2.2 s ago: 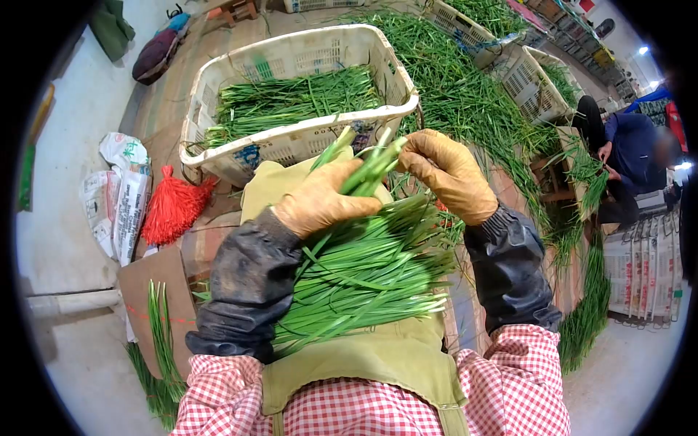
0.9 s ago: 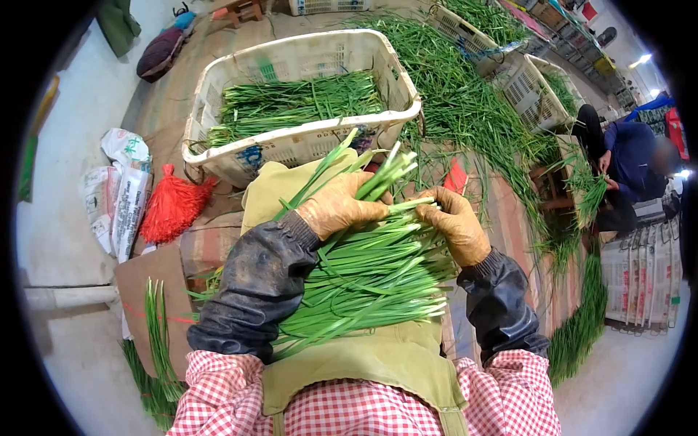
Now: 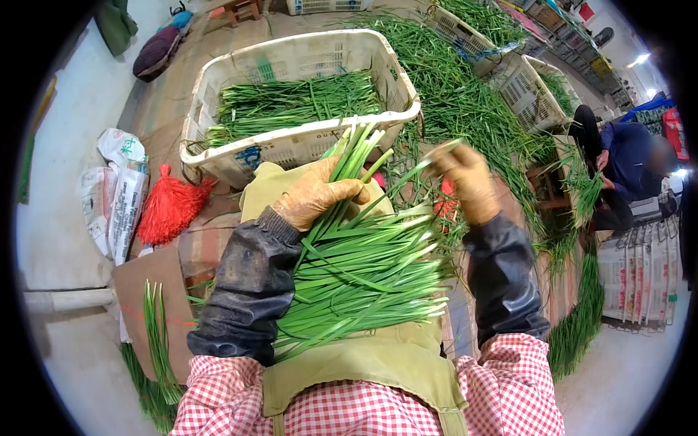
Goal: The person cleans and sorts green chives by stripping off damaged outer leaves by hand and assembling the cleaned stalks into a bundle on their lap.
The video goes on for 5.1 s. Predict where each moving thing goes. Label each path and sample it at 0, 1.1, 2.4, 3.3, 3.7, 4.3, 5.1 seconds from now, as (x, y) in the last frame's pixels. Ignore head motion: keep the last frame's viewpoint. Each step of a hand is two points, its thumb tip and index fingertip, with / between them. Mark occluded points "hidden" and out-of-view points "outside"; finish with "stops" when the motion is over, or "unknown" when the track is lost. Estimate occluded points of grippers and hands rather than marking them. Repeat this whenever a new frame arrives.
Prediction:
bundle of cleaned green chives: (336, 187) (342, 194) (351, 201) (349, 207) (314, 184) (302, 177) (309, 179)
left hand: (363, 186)/(366, 176) (373, 197)/(375, 190) (386, 219)/(391, 187) (372, 222)/(376, 195) (345, 193)/(354, 178) (331, 180)/(337, 165) (332, 176)/(339, 163)
right hand: (440, 152)/(436, 154) (409, 175)/(404, 165) (458, 190)/(462, 180) (425, 268)/(424, 257) (438, 168)/(419, 160) (420, 172)/(419, 169) (453, 174)/(449, 170)

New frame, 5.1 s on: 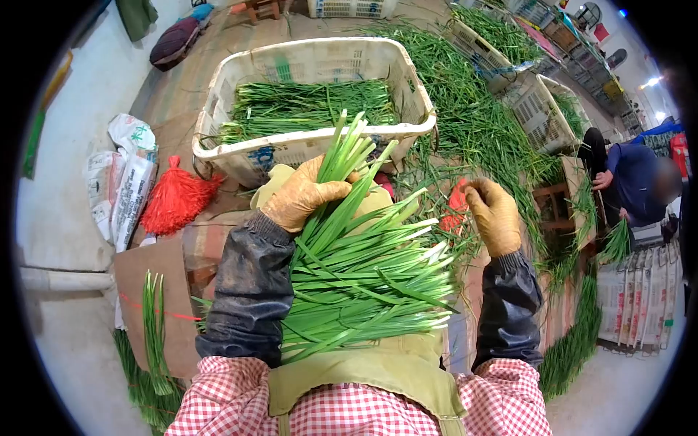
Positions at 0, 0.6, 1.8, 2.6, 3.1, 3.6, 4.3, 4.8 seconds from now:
bundle of cleaned green chives: (329, 187) (341, 198) (356, 203) (356, 203) (359, 208) (358, 206) (359, 214) (354, 206)
left hand: (354, 186)/(360, 173) (373, 196)/(376, 185) (385, 209)/(390, 189) (382, 208)/(379, 175) (387, 210)/(388, 180) (389, 212)/(390, 197) (397, 219)/(394, 197) (382, 208)/(387, 197)
right hand: (467, 192)/(463, 188) (389, 226)/(392, 219) (406, 197)/(415, 184) (443, 157)/(430, 167) (417, 177)/(409, 179) (412, 245)/(398, 230) (429, 206)/(431, 191) (428, 220)/(425, 206)

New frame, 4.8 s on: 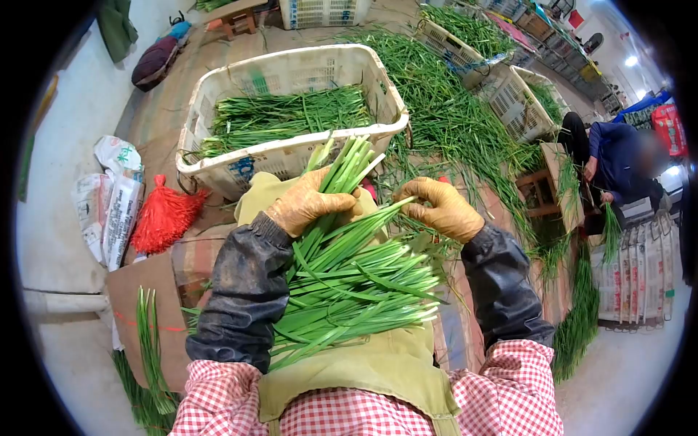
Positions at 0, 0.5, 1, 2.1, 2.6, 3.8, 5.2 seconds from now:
bundle of cleaned green chives: (327, 203) (334, 203) (329, 201) (337, 211) (335, 210) (332, 209) (306, 196)
left hand: (354, 202)/(358, 192) (359, 202)/(367, 185) (349, 199)/(358, 191) (360, 216)/(372, 183) (359, 215)/(370, 192) (353, 214)/(364, 186) (322, 192)/(342, 186)
right hand: (402, 212)/(399, 198) (377, 197)/(373, 202) (448, 156)/(443, 162) (423, 217)/(428, 209) (412, 231)/(407, 221) (448, 149)/(440, 157) (407, 183)/(398, 184)

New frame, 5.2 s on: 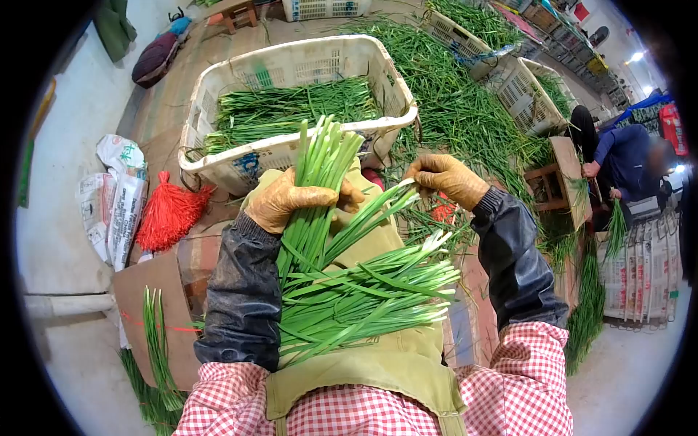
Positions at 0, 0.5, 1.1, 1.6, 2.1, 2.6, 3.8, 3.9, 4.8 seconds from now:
bundle of cleaned green chives: (313, 196) (317, 201) (334, 207) (346, 207) (358, 218) (363, 222) (335, 217) (337, 210) (333, 214)
left hand: (330, 193)/(350, 185) (339, 203)/(358, 187) (357, 204)/(372, 183) (379, 209)/(388, 179) (389, 226)/(396, 198) (395, 231)/(410, 200) (361, 209)/(370, 153) (362, 201)/(368, 161) (358, 210)/(378, 183)
right hand: (417, 180)/(408, 181) (395, 174)/(395, 180) (437, 259)/(431, 251) (423, 184)/(411, 191) (428, 240)/(429, 236) (428, 200)/(416, 205) (385, 220)/(385, 203) (389, 196)/(387, 171) (413, 207)/(403, 208)

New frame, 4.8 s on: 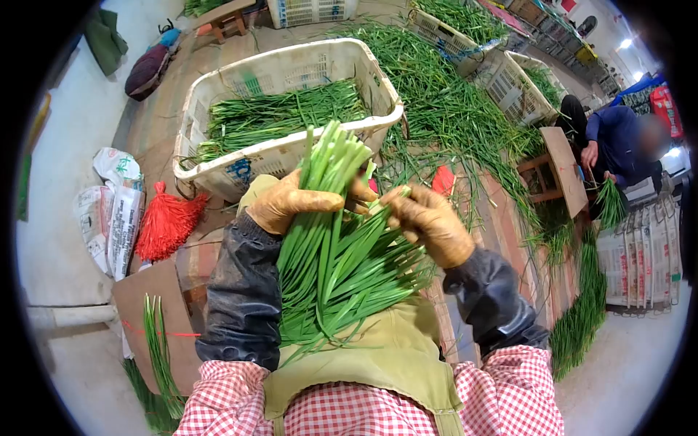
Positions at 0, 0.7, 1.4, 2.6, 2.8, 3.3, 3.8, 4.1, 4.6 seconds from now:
bundle of cleaned green chives: (316, 209) (323, 218) (311, 210) (284, 209) (274, 209) (294, 214) (298, 207) (288, 206) (317, 216)
left hand: (338, 203)/(359, 178) (347, 208)/(367, 183) (332, 196)/(352, 174) (278, 188)/(322, 165) (266, 194)/(314, 170) (316, 202)/(338, 156) (307, 188)/(334, 159) (298, 182)/(327, 156) (345, 209)/(357, 162)
right hand: (396, 199)/(387, 202) (406, 200)/(400, 187) (404, 216)/(399, 204) (414, 208)/(419, 202) (426, 191)/(427, 187) (378, 140)/(378, 139) (339, 123)/(332, 123) (384, 220)/(387, 209) (380, 146)/(387, 147)

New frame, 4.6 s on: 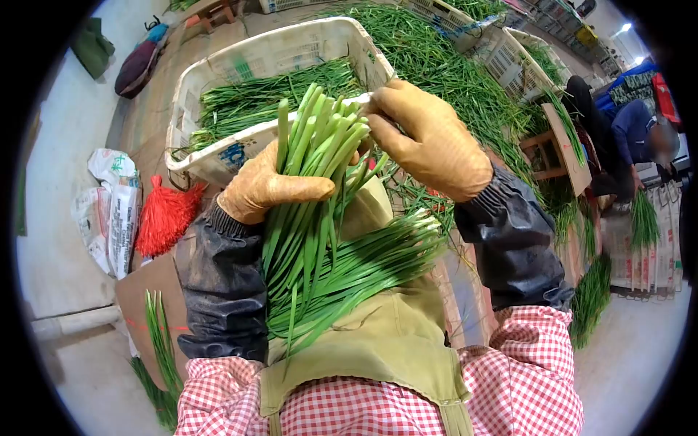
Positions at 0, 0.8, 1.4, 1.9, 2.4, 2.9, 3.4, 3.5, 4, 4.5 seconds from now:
bundle of cleaned green chives: (305, 198) (311, 191) (303, 193) (310, 196) (313, 203) (310, 202) (318, 204) (329, 211) (316, 197) (318, 203)
single dark green chive leaf: hidden hidden (367, 204) (400, 187) (405, 175) (524, 143) hidden hidden hidden hidden
left hand: (333, 189)/(348, 138) (331, 178)/(355, 145) (311, 170)/(341, 144) (317, 176)/(349, 157) (324, 191)/(358, 165) (321, 188)/(354, 168) (336, 196)/(374, 154) (346, 211)/(378, 165) (321, 187)/(360, 163) (325, 193)/(358, 168)
right hand: (371, 118)/(380, 119) (379, 128)/(375, 133) (403, 189)/(395, 186) (417, 228)/(420, 216) (409, 189)/(400, 191) (504, 145)/(486, 147) (422, 163)/(422, 167) (404, 147)/(404, 153) (442, 201)/(440, 195) (386, 169)/(389, 179)

